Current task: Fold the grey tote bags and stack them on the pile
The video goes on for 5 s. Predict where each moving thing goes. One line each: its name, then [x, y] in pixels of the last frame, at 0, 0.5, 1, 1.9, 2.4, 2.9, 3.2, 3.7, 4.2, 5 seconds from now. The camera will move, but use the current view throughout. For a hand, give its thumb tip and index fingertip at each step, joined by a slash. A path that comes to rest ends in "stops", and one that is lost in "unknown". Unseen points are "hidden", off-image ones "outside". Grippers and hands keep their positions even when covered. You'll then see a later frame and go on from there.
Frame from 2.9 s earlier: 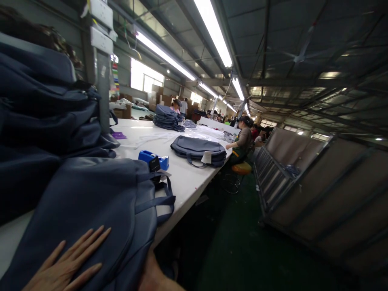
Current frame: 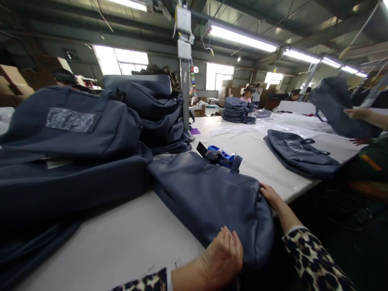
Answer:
grey tote bag with black tag: [213, 198] [208, 198] [203, 196] [202, 191] [207, 191] [208, 190] [208, 190] [209, 191] stops
blue tape dispenser: [221, 156] [221, 156] [222, 156] [254, 159] stops
left hand: [237, 251]/[237, 234] [239, 236]/[237, 236] [239, 231]/[237, 234] [238, 245]/[249, 225] [245, 236]/[251, 227] [240, 248]/[250, 230] [240, 247]/[252, 229] [244, 248]/[252, 231] [245, 248]/[250, 230] [239, 242]/[249, 228]
right hand: [251, 187]/[252, 187] [243, 167]/[245, 161] [232, 161]/[235, 161] [267, 232]/[263, 213] [263, 234]/[275, 215] [269, 238]/[263, 237] [266, 235]/[254, 236] [259, 226]/[246, 229] [259, 229]/[252, 226] [268, 231]/[261, 239]

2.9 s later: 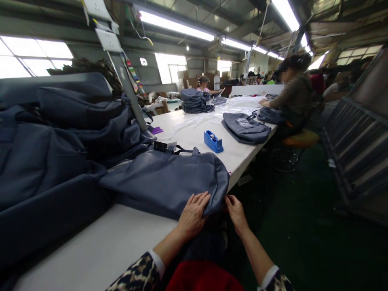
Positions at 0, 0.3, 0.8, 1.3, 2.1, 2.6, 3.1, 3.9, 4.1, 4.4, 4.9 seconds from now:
left hand: [206, 212]/[212, 196] [207, 212]/[213, 195] [209, 211]/[213, 196] [210, 210]/[212, 197] [206, 209]/[211, 196] [202, 200]/[211, 191] [206, 204]/[212, 192] [211, 207]/[220, 192] [212, 217]/[220, 195] [210, 212]/[219, 194] [201, 202]/[211, 191]
right hand: [224, 195]/[223, 197] [221, 194]/[217, 200] [214, 190]/[209, 197] [215, 192]/[212, 193] [221, 191]/[220, 199] [226, 187]/[227, 194] [224, 189]/[223, 193] [221, 199]/[222, 195] [222, 201]/[222, 195] [228, 196]/[223, 199] [222, 190]/[222, 194]

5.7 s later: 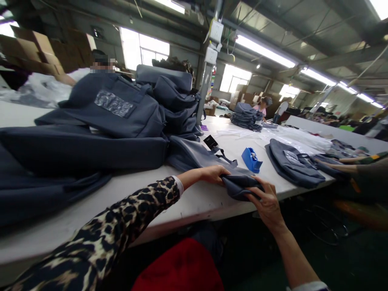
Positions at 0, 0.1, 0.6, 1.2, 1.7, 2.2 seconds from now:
grey tote bag with black tag: [209, 163] [210, 163] [208, 160] [211, 167] [210, 168] [211, 175]
left hand: [228, 186]/[232, 186] [229, 187]/[232, 187] [230, 185]/[230, 183] [229, 192]/[236, 186] [226, 195]/[235, 188] [225, 203]/[228, 203]
right hand: [247, 193]/[245, 189] [246, 196]/[245, 190] [244, 188]/[251, 177] [248, 203]/[254, 191] [249, 201]/[248, 198] [238, 219]/[245, 202]

